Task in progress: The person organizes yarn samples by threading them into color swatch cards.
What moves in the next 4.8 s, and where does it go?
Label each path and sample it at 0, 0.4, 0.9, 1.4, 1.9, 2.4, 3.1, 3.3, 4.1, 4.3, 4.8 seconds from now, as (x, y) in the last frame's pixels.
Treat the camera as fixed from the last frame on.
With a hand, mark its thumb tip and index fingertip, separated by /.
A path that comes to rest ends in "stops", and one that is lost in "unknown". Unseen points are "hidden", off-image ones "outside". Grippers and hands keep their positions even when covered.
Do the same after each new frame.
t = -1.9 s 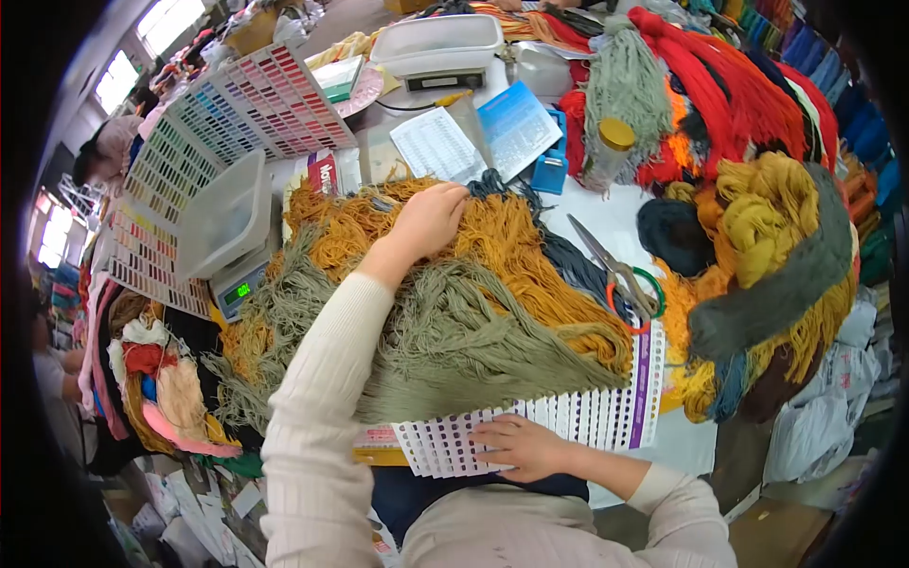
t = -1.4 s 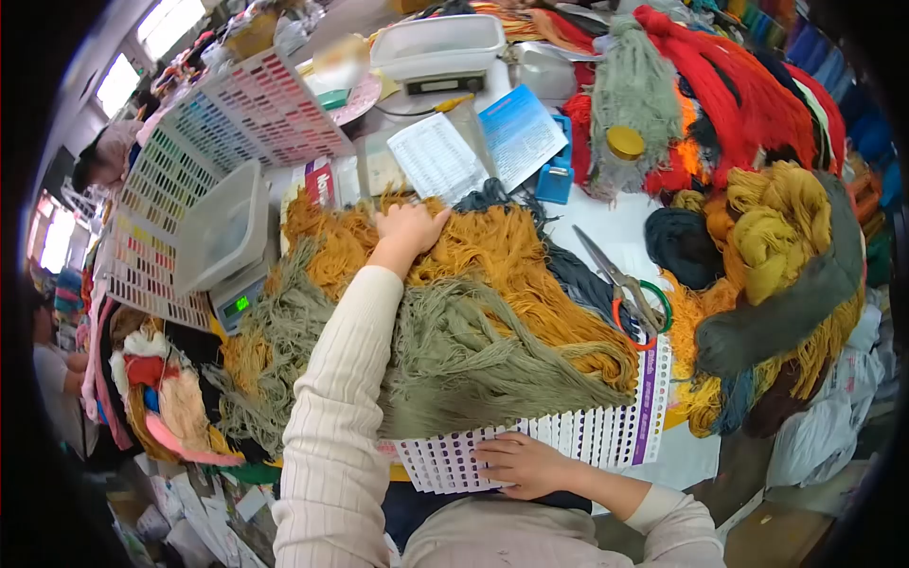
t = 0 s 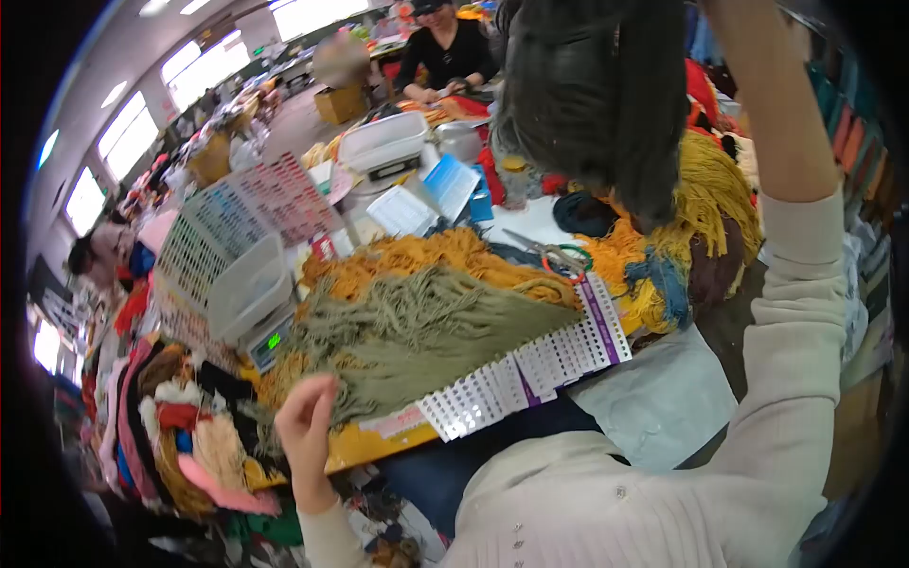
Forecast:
dark green yarn hank: hidden (392, 334) (221, 473) (311, 466) (273, 423) (283, 493) (296, 485) (329, 501) (336, 541) (319, 534) (234, 497)
scissors with orange and green handles: (548, 251) (548, 251) (548, 251) (548, 251) (548, 251) (548, 251) (548, 251) (548, 251) (555, 245) (551, 209) (368, 457)

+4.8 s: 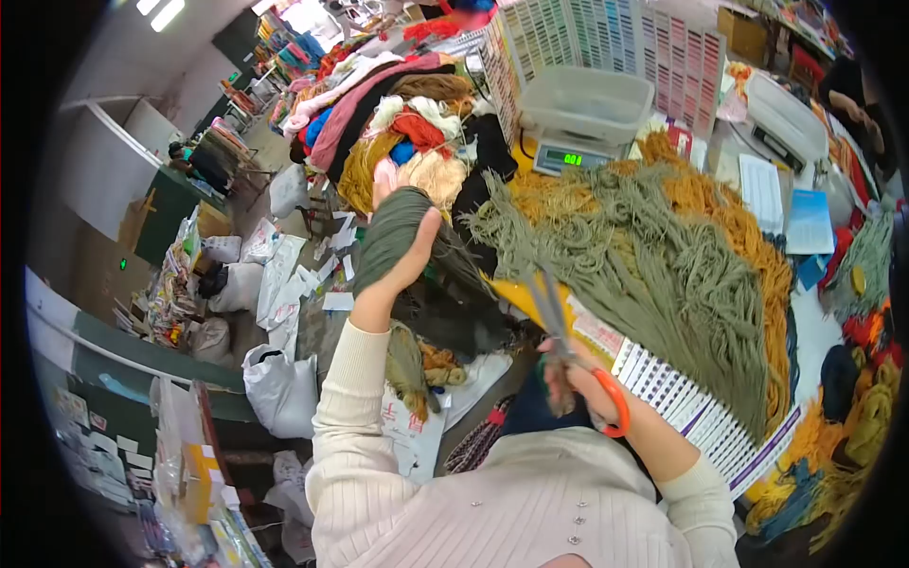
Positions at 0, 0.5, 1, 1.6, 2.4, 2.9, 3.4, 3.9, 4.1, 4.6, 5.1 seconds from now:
dark green yarn hank: (405, 244) (417, 294) (449, 348) (456, 360) (449, 362) (448, 357) (417, 315) (454, 328) (494, 345) (516, 352) (452, 334)
scissors with orange and green handles: (565, 355) (492, 345) (515, 380) (514, 375) (507, 376) (520, 378) (477, 394) (497, 377) (515, 373) (536, 384) (595, 379)
left hand: (433, 216)/(409, 184) (445, 283)/(438, 251) (462, 314)/(502, 312) (479, 334)/(510, 328) (473, 339)/(489, 351) (463, 326)/(488, 327) (445, 313)/(453, 278) (427, 300)/(437, 308) (471, 316)/(480, 335) (496, 324)/(504, 349) (417, 301)/(424, 301)
right hand: (569, 359)/(548, 353) (495, 342)/(471, 360) (510, 386)/(503, 396) (505, 383)/(499, 394) (503, 382)/(496, 399) (525, 369)/(506, 392) (496, 396)/(453, 398) (494, 392)/(478, 382) (504, 385)/(493, 371) (537, 393)/(525, 409) (588, 391)/(577, 382)

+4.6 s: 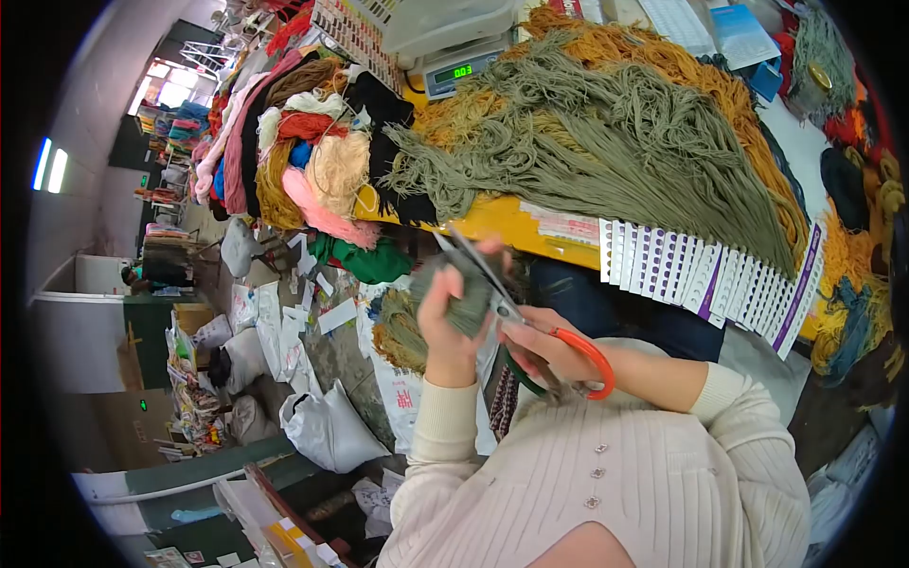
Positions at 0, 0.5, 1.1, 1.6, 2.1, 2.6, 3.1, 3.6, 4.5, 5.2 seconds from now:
dark green yarn hank: (469, 291) (395, 305) (591, 310) (580, 307) (571, 306) (569, 299) (533, 316) (367, 343) (313, 343) (361, 327)
scissors with orange and green handles: (511, 315) (575, 279) (672, 304) (589, 276) (546, 278) (577, 289) (518, 295) (828, 185) (389, 383) (456, 354)
left hand: (431, 271)/(454, 294) (343, 290)/(347, 285) (683, 337)/(678, 341) (673, 335)/(668, 336) (668, 338)/(665, 338) (689, 326)/(693, 318) (445, 304)/(484, 262) (259, 364)/(254, 313) (375, 374)/(306, 270) (436, 366)/(391, 260)
right hand: (511, 326)/(512, 348) (570, 298)/(555, 292) (662, 318)/(668, 312) (567, 288)/(609, 291) (527, 279)/(573, 288) (562, 329)/(571, 283) (559, 354)/(528, 302) (790, 222)/(769, 145) (411, 407)/(448, 352) (482, 383)/(505, 339)

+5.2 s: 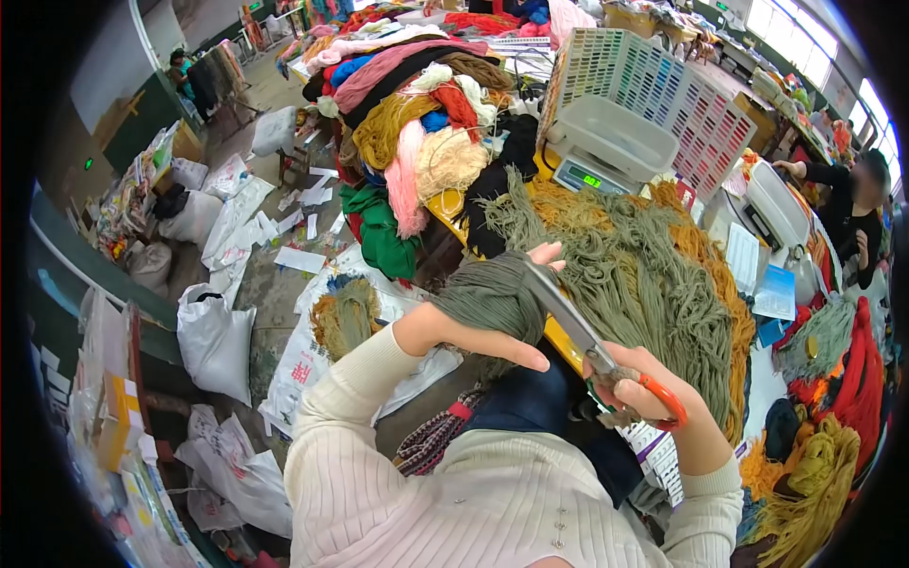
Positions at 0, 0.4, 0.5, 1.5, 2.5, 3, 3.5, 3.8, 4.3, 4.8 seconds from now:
dark green yarn hank: (490, 298) (514, 306) (478, 286) (499, 282) (470, 313) (445, 190) (485, 239) (460, 254) (404, 286) (430, 285)
scissors with orange and green handles: (604, 362) (657, 316) (658, 332) (551, 393) (757, 427) (754, 412) stops
left hand: (534, 367)/(562, 274) (533, 366)/(571, 306) (439, 313)/(526, 293) (263, 208)/(420, 376) (404, 177)/(448, 163) (337, 4)/outside outside outside (323, 63)/(332, 67) (393, 203)/(417, 204)
right hand: (622, 386)/(595, 376) (687, 329)/(630, 326) (653, 362)/(637, 331) (562, 432)/(545, 402) (760, 431)/(762, 430) (758, 417)/(764, 407) (547, 370)/(546, 356) (594, 397)/(594, 390) (633, 501)/(644, 498) (573, 425)/(577, 427)

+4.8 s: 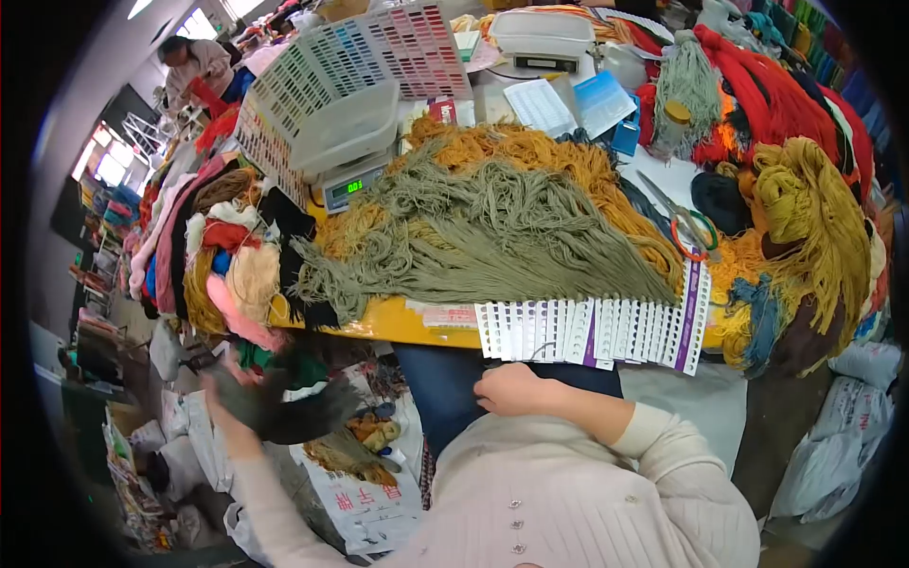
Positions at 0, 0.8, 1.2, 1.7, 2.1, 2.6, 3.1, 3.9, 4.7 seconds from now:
dark green yarn hank: (281, 402) (403, 386) (463, 351) (479, 348) (477, 347) (463, 347) (460, 350) (452, 359) (453, 360)
left hand: (209, 379)/(225, 361) (407, 367)/(418, 372) (499, 331)/(518, 316) (508, 335)/(532, 322) (500, 334)/(527, 323) (484, 333)/(517, 324) (478, 335)/(513, 325) (493, 344)/(510, 337) (484, 347)/(501, 343)
right hand: (483, 401)/(492, 397) (483, 296)/(483, 282) (522, 341)/(511, 345) (530, 341)/(522, 343) (528, 344)/(521, 344) (531, 340)/(523, 341) (531, 339)/(524, 339) (520, 347)/(509, 349) (511, 347)/(502, 347)

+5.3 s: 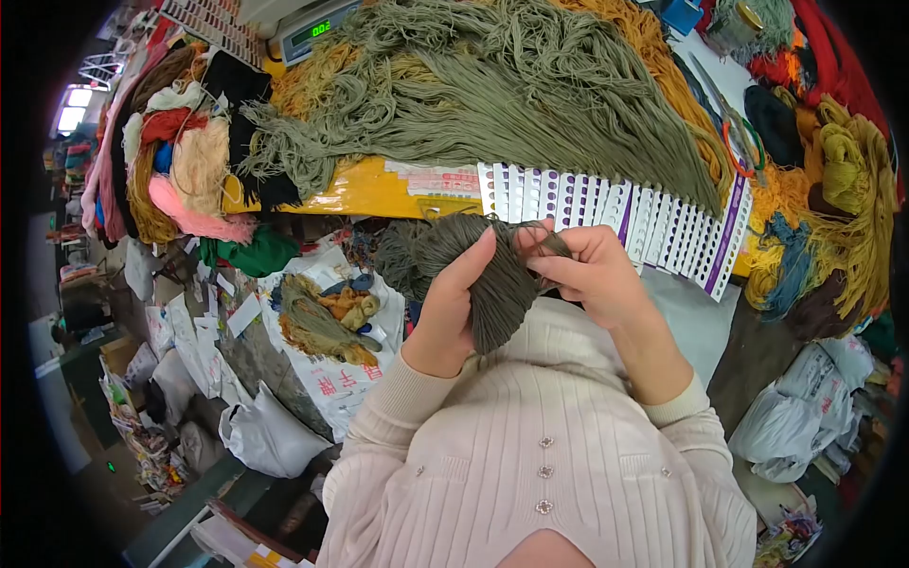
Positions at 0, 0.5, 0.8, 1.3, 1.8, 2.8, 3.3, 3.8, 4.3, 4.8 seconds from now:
dark green yarn hank: (466, 267) (466, 269) (463, 267) (460, 262) (305, 297) (419, 178) (400, 178) (430, 179) (262, 210) (372, 246)
white punched swatch card: (487, 193) (487, 193) (487, 193) (487, 193) (487, 193) (482, 189) (485, 201) (479, 210) (478, 209) (478, 201)
small bunch of dark green yarn strands: (551, 243) (549, 239) (550, 240) (543, 239) (682, 201) (611, 151) (608, 151) (608, 157) (336, 159) (362, 139)
left hand: (482, 226)/(534, 234) (479, 237)/(536, 239) (486, 244)/(533, 236) (513, 250)/(533, 239) (225, 286)/(240, 263) (473, 171)/(475, 184) (445, 169)/(447, 180) (477, 185)/(482, 183) (179, 134)/(175, 157) (366, 204)/(418, 193)
right hand: (540, 267)/(531, 262) (534, 267)/(521, 256) (541, 264)/(525, 249) (542, 258)/(539, 255) (868, 190)/(864, 190) (477, 205)/(481, 171) (484, 194)/(488, 170) (486, 173)/(493, 179) (472, 197)/(486, 164) (488, 212)/(495, 207)

